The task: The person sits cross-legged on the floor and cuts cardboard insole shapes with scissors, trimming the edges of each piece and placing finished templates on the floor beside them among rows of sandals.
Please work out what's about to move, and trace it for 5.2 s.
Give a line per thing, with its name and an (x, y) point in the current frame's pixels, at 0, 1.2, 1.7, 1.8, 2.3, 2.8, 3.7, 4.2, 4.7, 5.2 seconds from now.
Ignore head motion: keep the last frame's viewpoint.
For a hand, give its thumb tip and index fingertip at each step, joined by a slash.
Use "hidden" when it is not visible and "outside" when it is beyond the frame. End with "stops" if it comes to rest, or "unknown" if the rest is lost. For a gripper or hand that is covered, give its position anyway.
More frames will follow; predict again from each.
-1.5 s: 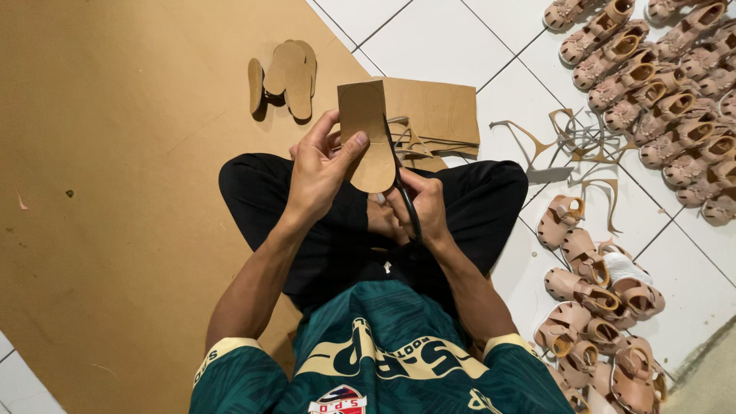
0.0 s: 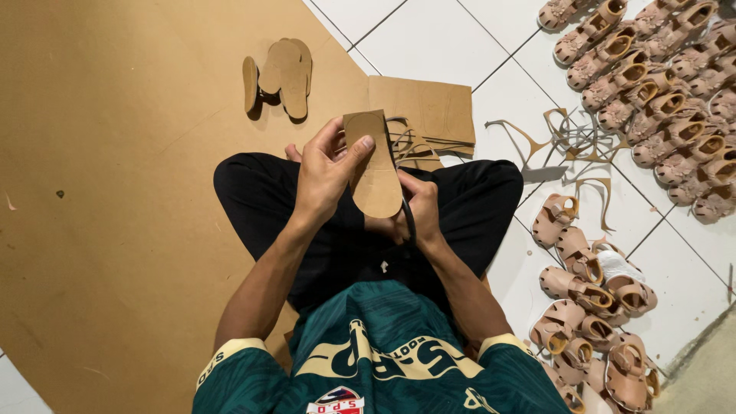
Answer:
black scissors: (401, 193) (401, 174) (398, 174) (397, 175) (399, 179) (382, 163) (384, 152) (386, 154) (388, 161) (389, 164)
cardboard insole: (373, 164) (378, 184) (368, 184) (366, 184) (357, 185) (337, 146) (335, 152) (333, 152) (329, 149) (329, 145)
left hand: (369, 140)/(368, 119) (382, 154)/(384, 131) (378, 156)/(369, 115) (377, 157)/(369, 112) (375, 158)/(377, 120) (374, 145)/(347, 107) (367, 137)/(348, 110) (366, 140)/(347, 111) (364, 142)/(353, 110) (358, 141)/(355, 109)
right hand: (388, 192)/(381, 183) (389, 182)/(384, 170) (387, 183)/(385, 177) (386, 183)/(384, 177) (390, 191)/(386, 180) (366, 166)/(366, 162) (370, 162)/(368, 155) (372, 163)/(370, 164) (374, 171)/(371, 159) (374, 173)/(374, 167)

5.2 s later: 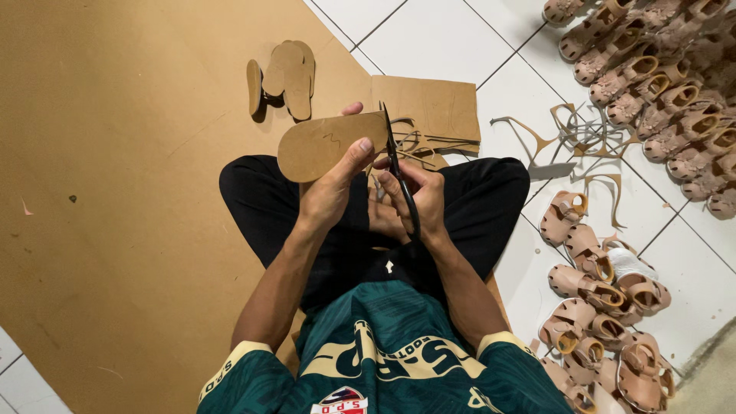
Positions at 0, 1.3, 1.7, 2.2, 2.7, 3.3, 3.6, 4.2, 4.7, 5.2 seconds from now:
black scissors: (393, 163) (395, 164) (396, 168) (396, 172) (396, 177) (397, 180) (395, 183) (408, 192) (407, 196) (411, 198)
cardboard insole: (332, 146) (331, 133) (329, 125) (325, 118) (323, 114) (323, 115) (322, 116) (316, 142) stops
left hand: (361, 141)/(358, 109) (358, 136)/(357, 115) (359, 134)/(359, 113) (357, 135)/(359, 115) (358, 136)/(357, 121) (356, 140)/(354, 119) (353, 144)/(355, 123) (348, 160)/(345, 149) (347, 166)/(337, 149) (344, 162)/(338, 147)
right hand: (378, 173)/(378, 167) (382, 175)/(379, 162) (384, 178)/(378, 168) (382, 184)/(380, 176) (381, 192)/(383, 183) (384, 197)/(389, 190) (384, 194)/(388, 192) (388, 208)/(405, 169) (386, 218)/(402, 179) (392, 228)/(400, 180)

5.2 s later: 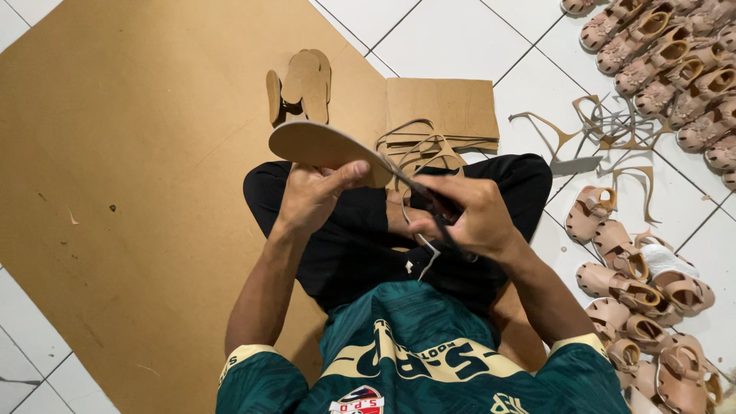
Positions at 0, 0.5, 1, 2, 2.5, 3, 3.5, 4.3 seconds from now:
black scissors: (428, 198) (438, 147) (435, 131) (446, 170) (425, 199) (428, 206) (433, 211) (436, 185)
cardboard insole: (330, 149) (349, 164) (359, 174) (394, 201) (388, 210) (387, 215) (380, 216) (384, 185)
left hand: (360, 165)/(354, 150) (365, 158)/(352, 143) (363, 170)/(358, 151) (396, 173)/(395, 162) (382, 180)/(383, 167) (386, 187)/(386, 176) (385, 194)/(386, 179) (387, 167)/(363, 132)
right hand: (410, 228)/(416, 181) (405, 168)/(417, 143) (396, 152)/(410, 127) (411, 188)/(424, 152) (417, 215)/(426, 185) (415, 223)/(428, 196) (421, 227)/(433, 201) (411, 207)/(417, 190)

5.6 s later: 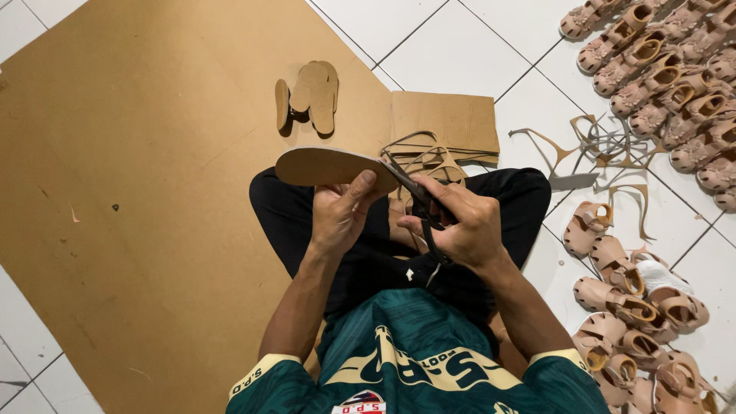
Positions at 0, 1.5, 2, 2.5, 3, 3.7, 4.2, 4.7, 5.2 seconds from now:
black scissors: (421, 197) (447, 200) (425, 201) (418, 200) (426, 206) (431, 186) (447, 198) (502, 206) (495, 212)
cardboard insole: (336, 169) (336, 150) (331, 160) (341, 170) (331, 161) (375, 168) (317, 104) (314, 93) (314, 93)
bunch of cardboard offcut strips: (424, 162) (424, 162) (424, 162) (424, 162) (424, 162) (424, 162) (424, 162) (424, 162) (455, 191)
left hand: (368, 175)/(374, 165) (360, 167)/(369, 162) (361, 164)/(362, 152) (366, 175)/(374, 159) (356, 171)/(366, 162) (357, 160)/(363, 148) (297, 95)/(289, 79) (344, 112)/(339, 106) (465, 182)/(467, 172)
right hand: (397, 223)/(415, 175) (427, 219)/(435, 193) (400, 214)/(420, 183) (397, 224)/(417, 184) (408, 220)/(421, 190) (403, 200)/(413, 182) (424, 200)/(430, 190) (485, 199)/(488, 192) (473, 202)/(482, 201)

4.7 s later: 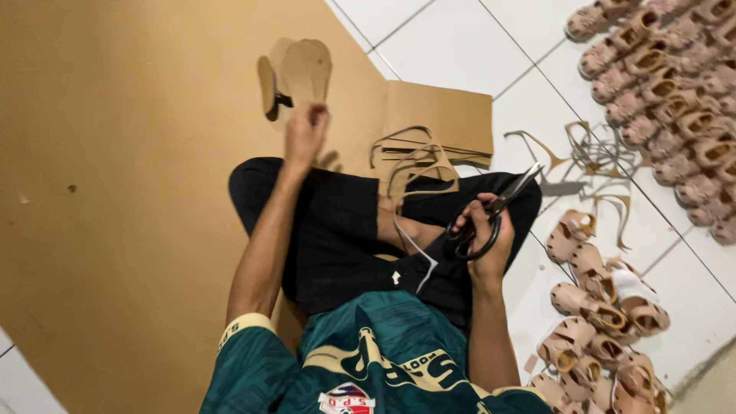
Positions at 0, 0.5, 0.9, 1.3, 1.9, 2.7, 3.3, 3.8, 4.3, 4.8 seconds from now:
black scissors: (492, 210) (484, 215) (626, 241) (581, 275) (479, 208) (419, 255) (426, 165) (425, 172) (430, 155) (438, 150)
cardboard sheet with traced outlines: (438, 117) (438, 117) (438, 117) (438, 117) (453, 120) (409, 123) (448, 37) (458, 51) (467, 32) (498, 27)
bunch of cardboard offcut strips: (414, 169) (449, 198) (607, 234) (567, 244) stops
left hand: (335, 99)/(329, 92) (457, 183)/(460, 172) (426, 116)/(393, 89) (412, 125)/(379, 92) (430, 124)/(408, 120) (365, 163)/(360, 147) (375, 89)/(370, 63) (381, 104)/(378, 74) (386, 74)/(380, 44) (405, 77)/(396, 43)
right hand: (476, 203)/(480, 195) (463, 204)/(471, 203) (626, 223)/(626, 219) (565, 253)/(590, 270) (462, 210)/(473, 197) (406, 257)/(411, 243) (415, 175)/(413, 147) (410, 182)/(409, 166) (417, 166)/(418, 159) (421, 161)/(416, 152)

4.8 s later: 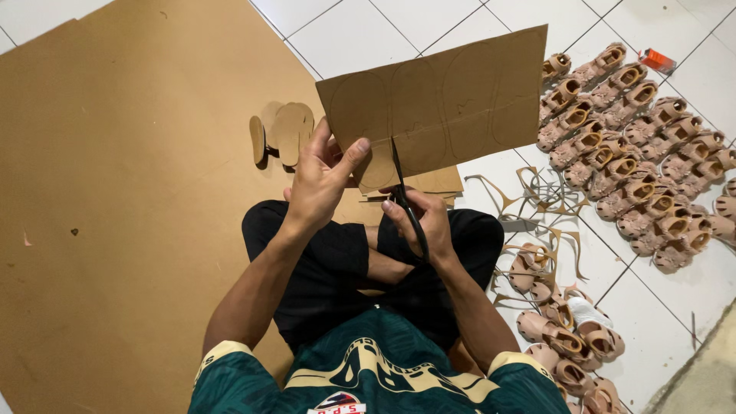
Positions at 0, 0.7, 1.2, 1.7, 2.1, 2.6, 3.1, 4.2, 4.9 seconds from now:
black scissors: (401, 195) (410, 208) (413, 215) (409, 221) (416, 227) (416, 227) (418, 208) (416, 198) (414, 196)
cardboard sheet with traced outlines: (434, 107) (431, 123) (441, 127) (432, 130) (441, 139) (439, 139) (449, 157) (438, 168) (435, 181)
left hand: (365, 142)/(360, 115) (372, 141)/(366, 115) (381, 156)/(371, 126) (369, 146)/(367, 135) (377, 155)/(376, 146) (378, 150)/(375, 133) (384, 158)/(384, 154) (391, 177)/(388, 139) (392, 182)/(379, 127)
right hand: (387, 205)/(384, 197) (394, 210)/(394, 205) (394, 208)/(394, 215) (389, 208)/(389, 196) (394, 203)/(388, 194) (401, 211)/(392, 198) (390, 207)/(391, 193) (402, 200)/(402, 192) (401, 203)/(399, 204)

